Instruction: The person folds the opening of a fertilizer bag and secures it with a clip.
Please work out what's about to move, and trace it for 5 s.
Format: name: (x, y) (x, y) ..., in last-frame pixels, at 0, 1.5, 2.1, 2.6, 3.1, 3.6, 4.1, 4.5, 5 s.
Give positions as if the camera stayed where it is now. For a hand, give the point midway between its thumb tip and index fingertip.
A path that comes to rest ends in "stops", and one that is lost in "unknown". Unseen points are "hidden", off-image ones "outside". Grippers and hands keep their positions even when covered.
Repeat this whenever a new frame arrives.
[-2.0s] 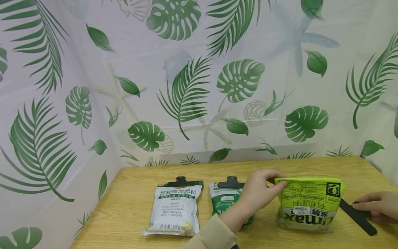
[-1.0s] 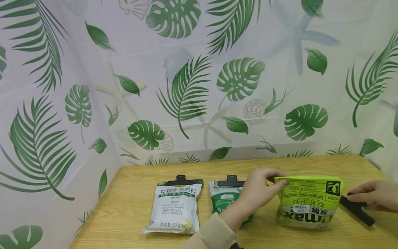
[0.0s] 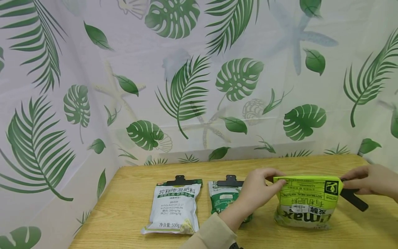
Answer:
black bag clip: (348, 195) (334, 181) (334, 178) (332, 174) (330, 173) (327, 173) (325, 171) (324, 170) (321, 167)
right hand: (335, 177) (324, 168) (323, 165) (320, 164) (318, 164) (316, 166) (314, 167) (313, 167) (311, 165)

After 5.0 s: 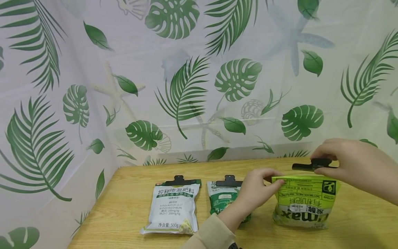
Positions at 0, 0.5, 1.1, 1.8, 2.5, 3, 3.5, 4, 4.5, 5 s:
black bag clip: (318, 167) (316, 170) (317, 175) (315, 174) (313, 175) (313, 174) (312, 172) (310, 172) (308, 172) (306, 179)
right hand: (309, 165) (307, 170) (309, 176) (311, 175) (309, 176) (307, 177) (307, 176) (306, 172) (304, 173) (302, 174)

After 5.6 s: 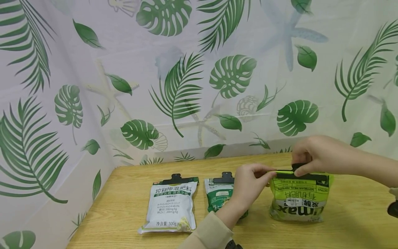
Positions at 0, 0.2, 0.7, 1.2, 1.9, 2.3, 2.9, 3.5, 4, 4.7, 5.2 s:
right hand: (294, 168) (294, 168) (290, 165) (291, 165) (299, 167) (302, 169) (306, 170) (309, 174) (310, 174) (312, 178) (311, 174)

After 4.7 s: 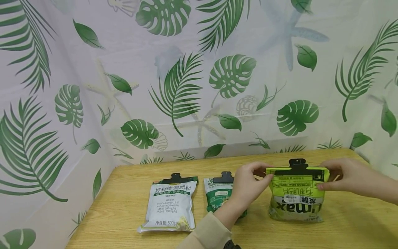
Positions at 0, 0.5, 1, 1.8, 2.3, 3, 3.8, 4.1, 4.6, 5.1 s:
black bag clip: (298, 169) (298, 168) (298, 167) (295, 165) (294, 163) (288, 162) (284, 163) (283, 163) (284, 165) (282, 166)
left hand: (273, 167) (272, 168) (273, 174) (275, 181) (276, 182) (273, 182) (271, 179) (270, 177) (267, 177) (266, 177)
right hand: (311, 178) (311, 174) (311, 175) (315, 178) (315, 175) (310, 175) (302, 175) (302, 171) (303, 176) (300, 172)

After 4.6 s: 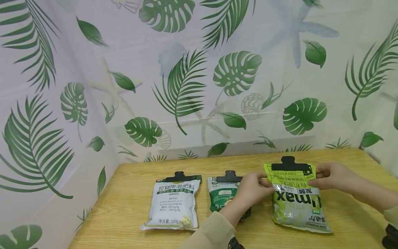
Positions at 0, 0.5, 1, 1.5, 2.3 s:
black bag clip: (289, 165) (288, 166) (287, 167) (285, 169) (282, 170)
left hand: (272, 177) (271, 177) (272, 179) (274, 183) (274, 185)

